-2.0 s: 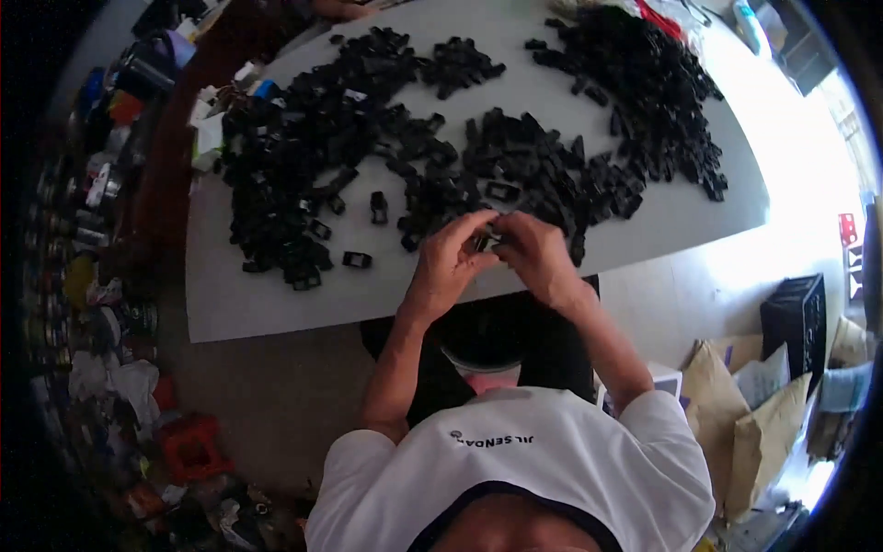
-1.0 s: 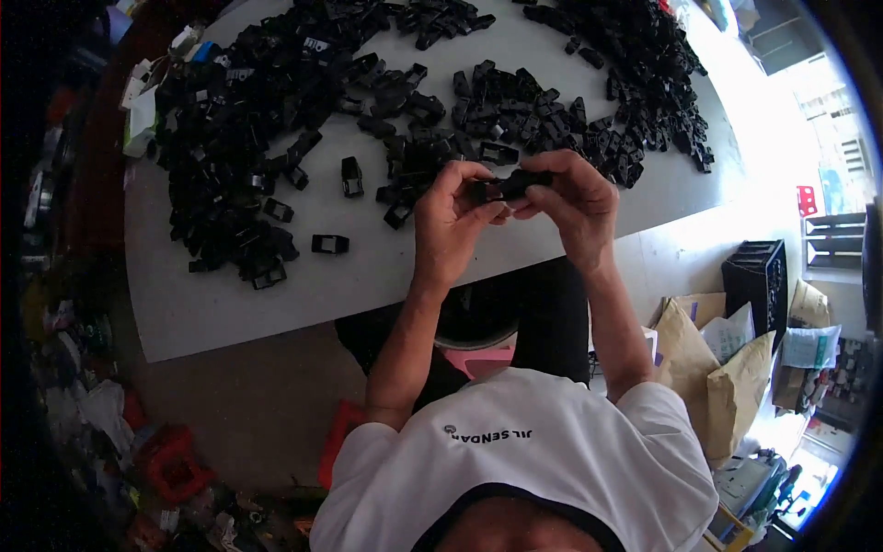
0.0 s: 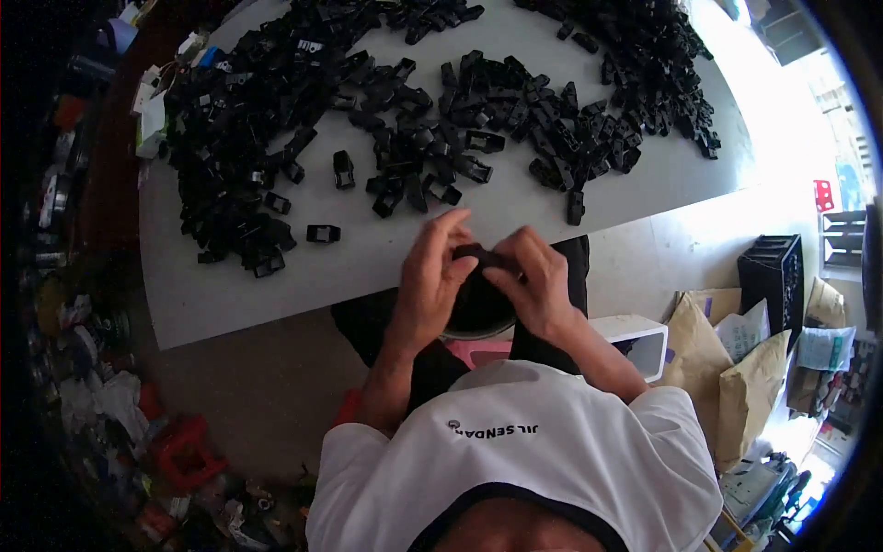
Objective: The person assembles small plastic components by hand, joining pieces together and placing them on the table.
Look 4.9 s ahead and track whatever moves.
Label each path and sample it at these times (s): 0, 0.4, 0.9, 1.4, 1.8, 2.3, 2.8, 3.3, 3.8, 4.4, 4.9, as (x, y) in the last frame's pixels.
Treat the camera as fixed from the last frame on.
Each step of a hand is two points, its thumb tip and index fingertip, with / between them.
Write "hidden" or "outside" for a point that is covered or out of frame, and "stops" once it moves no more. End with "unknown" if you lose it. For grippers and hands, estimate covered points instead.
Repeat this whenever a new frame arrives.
black plastic buckle frame: (441, 190) (438, 196) (470, 173) (469, 174) (471, 183) (474, 200) (492, 262) hidden hidden hidden hidden
black plastic lever insert: (544, 174) (544, 174) (524, 182) (531, 158) (491, 182) (491, 205) (510, 268) hidden hidden hidden hidden
black plastic buckle frame: (472, 168) (472, 168) hidden hidden hidden hidden hidden (479, 172) (479, 168) (489, 187) (494, 207)
black plastic lever insert: hidden hidden hidden hidden hidden hidden (564, 174) (564, 174) (536, 167) (510, 184) (505, 211)
left hand: (473, 254)/(464, 216) (430, 210)/(436, 184) (486, 186)/(477, 152) (481, 176)/(480, 167) (484, 204)/(487, 174) (488, 202)/(488, 182) (491, 214)/(504, 182) (471, 175)/(479, 156) (485, 183)/(489, 144) (498, 202)/(502, 173) (501, 209)/(496, 198)
right hand: (489, 272)/(498, 256) (512, 258)/(516, 240) (541, 188)/(533, 175) (532, 193)/(526, 170) (500, 198)/(497, 170) (494, 218)/(494, 194) (500, 279)/(510, 262) (559, 193)/(570, 181) (540, 177)/(544, 160) (505, 197)/(514, 179) (511, 224)/(518, 212)

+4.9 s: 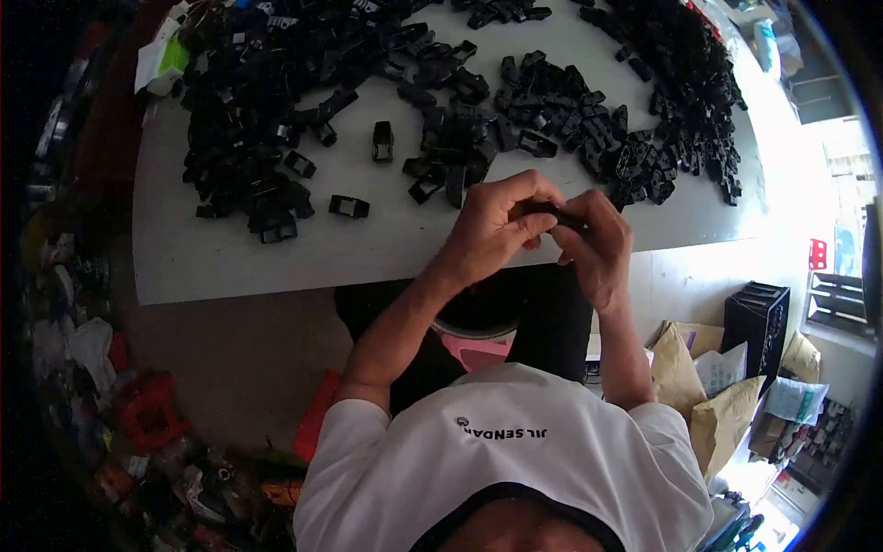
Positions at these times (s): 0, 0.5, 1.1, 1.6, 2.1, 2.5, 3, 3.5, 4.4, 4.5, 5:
black plastic buckle frame: (426, 186) (427, 173) (501, 187) (539, 201) (528, 197) (545, 216) hidden hidden hidden hidden hidden
black plastic lever insert: (608, 227) (608, 227) (597, 213) (555, 209) (546, 197) (557, 222) hidden hidden hidden hidden hidden
black plastic buckle frame: hidden hidden hidden hidden hidden (464, 183) (454, 166) (506, 201) (533, 200) (531, 202) (526, 202)
black plastic lever insert: hidden hidden hidden hidden hidden hidden (620, 194) (620, 198) (599, 202) (602, 203) (554, 206)
left hand: (552, 216)/(549, 203) (434, 187)/(427, 160) (534, 196)/(527, 183) (543, 212)/(551, 184) (541, 205)/(544, 187) (541, 214)/(551, 186) (465, 186)/(460, 164) (510, 194)/(518, 188) (529, 212)/(538, 190) (528, 219)/(537, 195) (531, 216)/(544, 194)
right hand: (553, 232)/(561, 222) (543, 293)/(539, 284) (598, 226)/(605, 209) (572, 202)/(569, 203) (554, 195)/(555, 193) (568, 223)/(561, 222) (534, 280)/(536, 248) (615, 203)/(632, 195) (598, 216)/(599, 193) (598, 214)/(604, 195) (539, 215)/(548, 192)

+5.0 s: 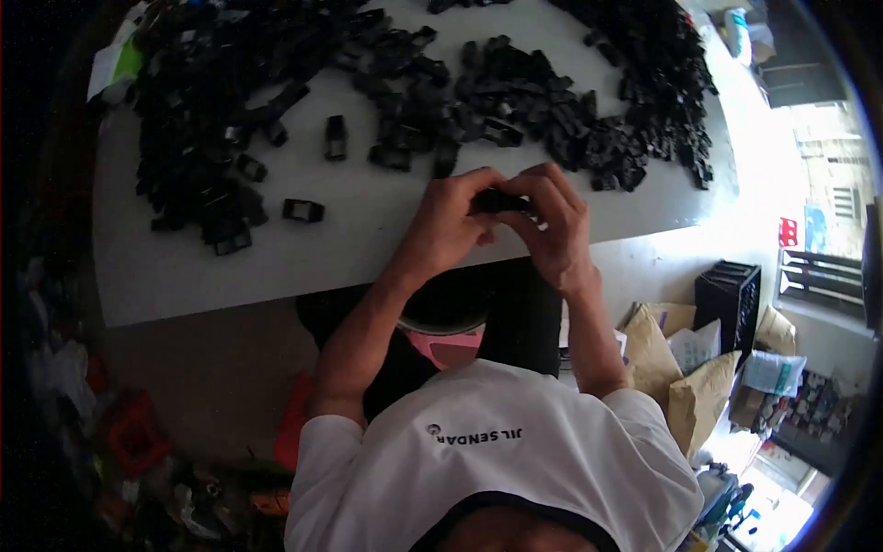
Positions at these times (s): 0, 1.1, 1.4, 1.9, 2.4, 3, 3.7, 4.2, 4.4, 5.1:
black plastic buckle frame: (488, 201) (460, 291) hidden hidden hidden hidden hidden hidden hidden hidden
black plastic lever insert: (519, 204) (474, 295) hidden hidden hidden hidden hidden hidden hidden hidden
black plastic buckle frame: (444, 159) (440, 151) (439, 148) (471, 167) (480, 182) (486, 191) (487, 197) (453, 295) hidden hidden
black plastic lever insert: hidden hidden hidden (546, 151) (542, 180) (518, 198) (511, 202) (463, 299) hidden hidden
black plastic buckle frame: (389, 157) (389, 157) (389, 157) (389, 157) (389, 157) (389, 157) (389, 157) (399, 157) (390, 163) (474, 185)
left hand: (494, 215)/(507, 191) (460, 197)/(463, 163) (445, 179)/(454, 161) (465, 175)/(485, 148) (483, 195)/(494, 164) (489, 208)/(501, 177) (497, 198)/(497, 176) (398, 180)/(408, 148) (384, 181)/(396, 148) (455, 174)/(470, 166)
right hand: (503, 214)/(512, 190) (474, 306)/(484, 288) (494, 279)/(500, 272) (555, 166)/(558, 156) (540, 185)/(548, 169) (507, 208)/(516, 185) (504, 213)/(507, 190) (465, 304)/(464, 287) (485, 288)/(478, 273) (533, 158)/(541, 144)

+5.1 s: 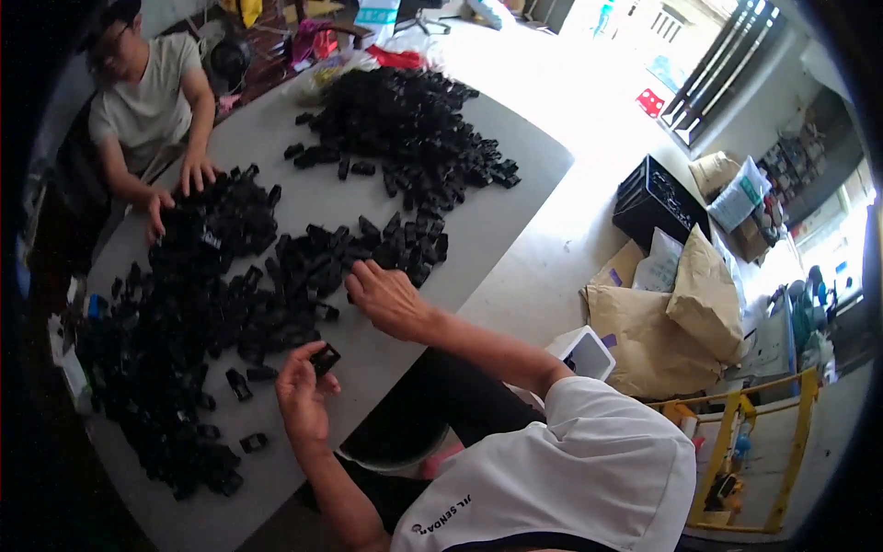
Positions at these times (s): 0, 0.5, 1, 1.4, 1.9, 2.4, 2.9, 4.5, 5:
black plastic buckle frame: (323, 360) (333, 348) (334, 362) (331, 356) (328, 366) (352, 373) hidden hidden hidden
black plastic lever insert: (353, 293) (347, 343) (354, 350) (345, 336) (348, 359) (374, 364) hidden hidden hidden
black plastic buckle frame: hidden hidden (258, 377) (258, 377) (258, 377) (258, 377) (265, 384) (324, 373) (388, 426)
black plastic lever insert: hidden hidden hidden hidden hidden hidden hidden (347, 362) (399, 422)
left hand: (310, 361)/(317, 348) (341, 358)/(336, 335) (346, 364)/(342, 346) (336, 359)/(333, 344) (342, 360)/(337, 349) (322, 372)/(304, 349) (277, 392)/(263, 371) (335, 364)/(331, 357) (334, 336)/(328, 308)
right hand: (358, 301)/(354, 289) (364, 352)/(340, 338) (361, 357)/(342, 342) (360, 351)/(347, 332) (352, 365)/(336, 350) (373, 376)/(373, 364) (389, 350)/(379, 339) (353, 373)/(349, 357) (405, 424)/(401, 413)

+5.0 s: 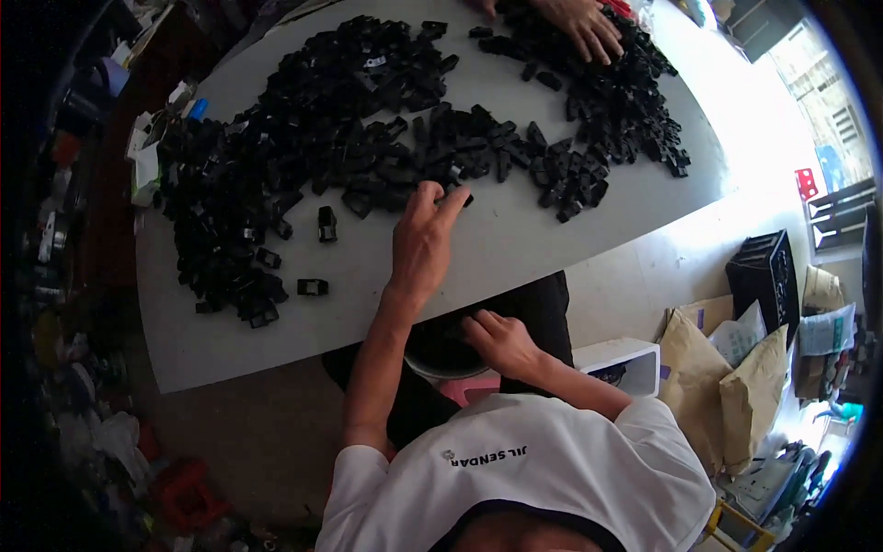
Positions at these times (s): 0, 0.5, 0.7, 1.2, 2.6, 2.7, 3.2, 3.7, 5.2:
black plastic buckle frame: (458, 196) (392, 209) (395, 205) (428, 206) hidden hidden hidden hidden hidden
black plastic lever insert: hidden (511, 149) (505, 151) (453, 193) hidden hidden hidden hidden hidden
black plastic buckle frame: hidden hidden hidden hidden (362, 210) (356, 201) (394, 213) (413, 213) (436, 237)
black plastic lever insert: hidden hidden hidden hidden hidden hidden (492, 183) (435, 204) (455, 240)
left hand: (454, 220)/(464, 191) (411, 227)/(405, 216) (412, 218)/(405, 200) (430, 219)/(421, 196) (377, 223)/(362, 198) (383, 219)/(370, 194) (394, 220)/(388, 204) (430, 222)/(416, 205) (429, 235)/(431, 211)
right hand: (470, 337)/(473, 326) (511, 175)/(510, 165) (508, 168)/(505, 154) (451, 207)/(454, 183) (478, 337)/(464, 324) (500, 271)/(483, 258) (508, 189)/(498, 172) (444, 211)/(448, 199) (459, 247)/(465, 242)

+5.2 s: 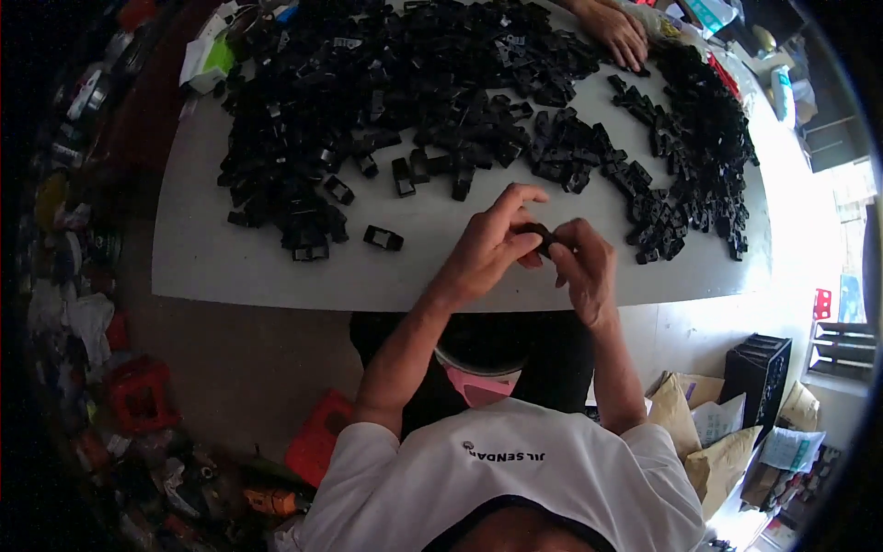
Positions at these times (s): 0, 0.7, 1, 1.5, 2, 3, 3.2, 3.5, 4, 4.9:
black plastic buckle frame: (462, 182) (487, 180) (506, 193) (523, 201) (512, 208) hidden hidden hidden hidden hidden
black plastic lever insert: hidden (602, 174) (589, 184) (534, 215) (531, 209) hidden hidden hidden hidden hidden
black plastic buckle frame: (419, 166) (419, 166) (419, 166) (419, 166) (419, 166) (469, 182) (499, 207) (529, 205) (528, 212) (493, 335)
black plastic lever insert: hidden hidden hidden (577, 188) (577, 188) (580, 189) (589, 199) (563, 206) (557, 214) (506, 339)
left hand: (534, 232)/(540, 208) (486, 198)/(486, 184) (492, 189)/(506, 169) (520, 220)/(531, 189) (522, 216)/(529, 195) (478, 191)/(466, 165) (517, 210)/(515, 182) (533, 220)/(539, 194) (537, 227)/(541, 207) (481, 185)/(487, 145)
right hand: (549, 252)/(553, 249) (594, 205)/(584, 183) (596, 197)/(589, 177) (553, 216)/(552, 208) (535, 212)/(541, 212) (580, 192)/(588, 182) (584, 206)/(584, 185) (563, 220)/(567, 201) (548, 224)/(557, 209) (508, 341)/(513, 327)

